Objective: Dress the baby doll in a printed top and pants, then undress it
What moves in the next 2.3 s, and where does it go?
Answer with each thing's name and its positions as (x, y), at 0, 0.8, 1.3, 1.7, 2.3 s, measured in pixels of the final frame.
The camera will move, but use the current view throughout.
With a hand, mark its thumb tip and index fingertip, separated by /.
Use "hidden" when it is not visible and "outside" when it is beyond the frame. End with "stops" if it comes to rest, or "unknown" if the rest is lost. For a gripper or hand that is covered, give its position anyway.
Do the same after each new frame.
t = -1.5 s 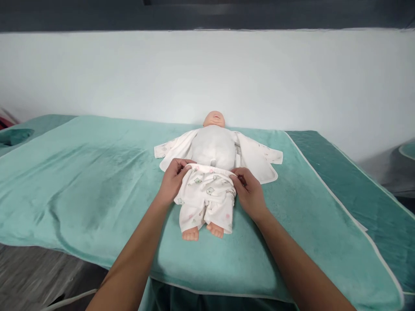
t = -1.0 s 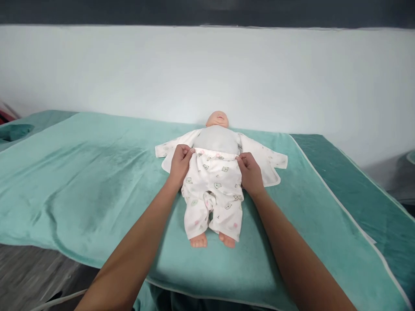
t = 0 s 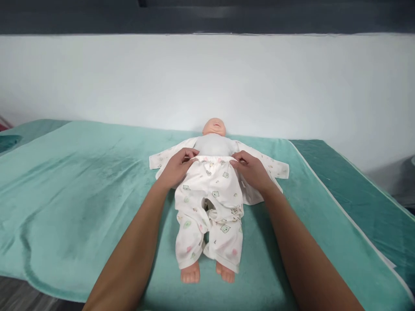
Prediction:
printed baby pants: (209, 200) (211, 197) (211, 193) (210, 193) (215, 190)
left hand: (196, 158)/(193, 160) (198, 145)/(195, 149) (193, 140)/(190, 142) (203, 142)/(204, 140) (202, 135)/(199, 136)
right hand: (231, 161)/(237, 165) (226, 146)/(227, 150) (227, 140)/(230, 145) (221, 141)/(224, 143) (223, 137)/(226, 138)

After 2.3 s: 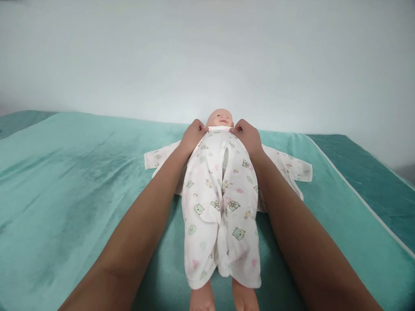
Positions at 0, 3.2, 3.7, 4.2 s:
right hand: (232, 130)/(236, 132) (241, 161)/(235, 156) (236, 167)/(233, 159) (235, 159)/(235, 158)

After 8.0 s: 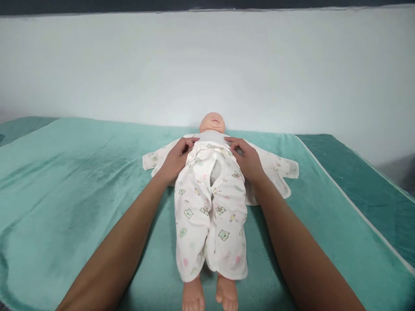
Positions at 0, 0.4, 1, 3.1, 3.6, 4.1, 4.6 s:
baby doll: (211, 166) (211, 166) (211, 166) (210, 154) stops
printed baby pants: (211, 201) (211, 196) (212, 197) (210, 185) (211, 186) (213, 192) (211, 185)
left hand: (196, 150)/(192, 150) (193, 134)/(189, 137) (194, 135)/(191, 139) unknown
right hand: (229, 149)/(232, 152) (227, 136)/(231, 140) (224, 133)/(230, 138) (226, 153)/(222, 150) (225, 152)/(221, 152) (227, 157)/(224, 154) (229, 157)/(224, 148)

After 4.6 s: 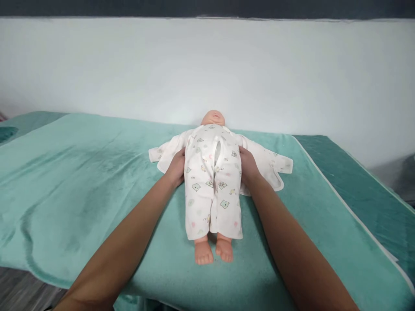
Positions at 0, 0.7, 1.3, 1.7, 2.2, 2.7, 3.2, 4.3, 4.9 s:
baby doll: (213, 149) (211, 158) (211, 158) (211, 158) (211, 158) (211, 158) (211, 158) (213, 157) (211, 160)
printed baby pants: (213, 176) (211, 188) (209, 189) (202, 198) (207, 189) (208, 197) (209, 188) (212, 185) (211, 188)
left hand: (197, 152)/(200, 147) (185, 215)/(185, 201) (186, 235)/(188, 234) (164, 251)/(167, 249) (208, 243)/(214, 233) (212, 256)/(217, 257) (180, 188)/(186, 178) (194, 180)/(195, 176) (185, 181)/(188, 186)
right hand: (230, 152)/(225, 144) (235, 204)/(235, 185) (200, 235)/(201, 230) (202, 262)/(199, 269) (236, 239)/(232, 237) (241, 256)/(242, 264) (241, 201)/(233, 188) (228, 189)/(221, 181) (228, 189)/(227, 187)

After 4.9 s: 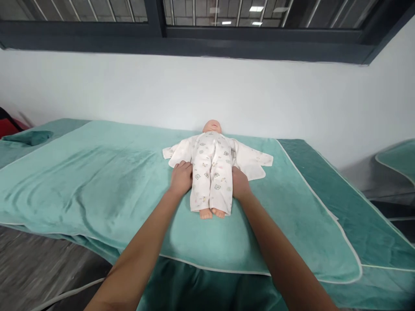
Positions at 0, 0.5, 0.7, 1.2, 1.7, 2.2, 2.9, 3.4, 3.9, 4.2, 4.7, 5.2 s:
left hand: (193, 170)/(194, 174) (184, 179)/(189, 182) (171, 172)/(172, 168) (175, 173)/(178, 169) (173, 171)/(177, 168) (171, 164)/(167, 160) (179, 150)/(179, 152) (208, 171)/(214, 170) (193, 165)/(195, 172) (173, 158)/(170, 148) (162, 154)/(163, 145) (169, 152)/(174, 145)
right hand: (225, 176)/(224, 175) (239, 190)/(233, 189) (254, 176)/(257, 172) (240, 153)/(239, 151) (229, 170)/(227, 165) (232, 180)/(233, 186) (213, 139)/(213, 134) (207, 140)/(207, 138) (216, 139)/(214, 139) (207, 143)/(201, 142) (209, 144)/(198, 140) (207, 141)/(208, 134)

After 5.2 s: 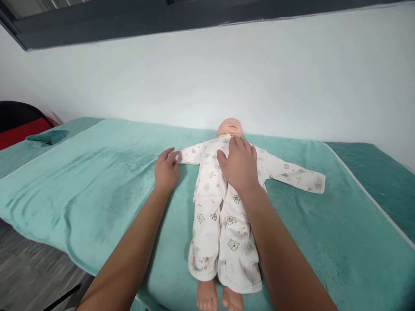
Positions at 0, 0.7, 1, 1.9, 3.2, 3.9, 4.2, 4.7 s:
printed baby pants: (224, 216) (224, 216) (224, 218) (219, 222) (220, 234) (218, 229) stops
printed baby top: (228, 168) (228, 178) (229, 184) (229, 182) stops
left hand: (173, 160)/(179, 151) (168, 168)/(173, 155) (169, 172)/(175, 163) (172, 173)/(178, 165) (174, 173)/(179, 167) stops
right hand: (221, 150)/(223, 139) (195, 272)/(191, 267) (178, 273)/(180, 265) (217, 297)/(210, 276) outside (233, 309)/(220, 310) outside/(220, 298) (216, 300)/(206, 303)

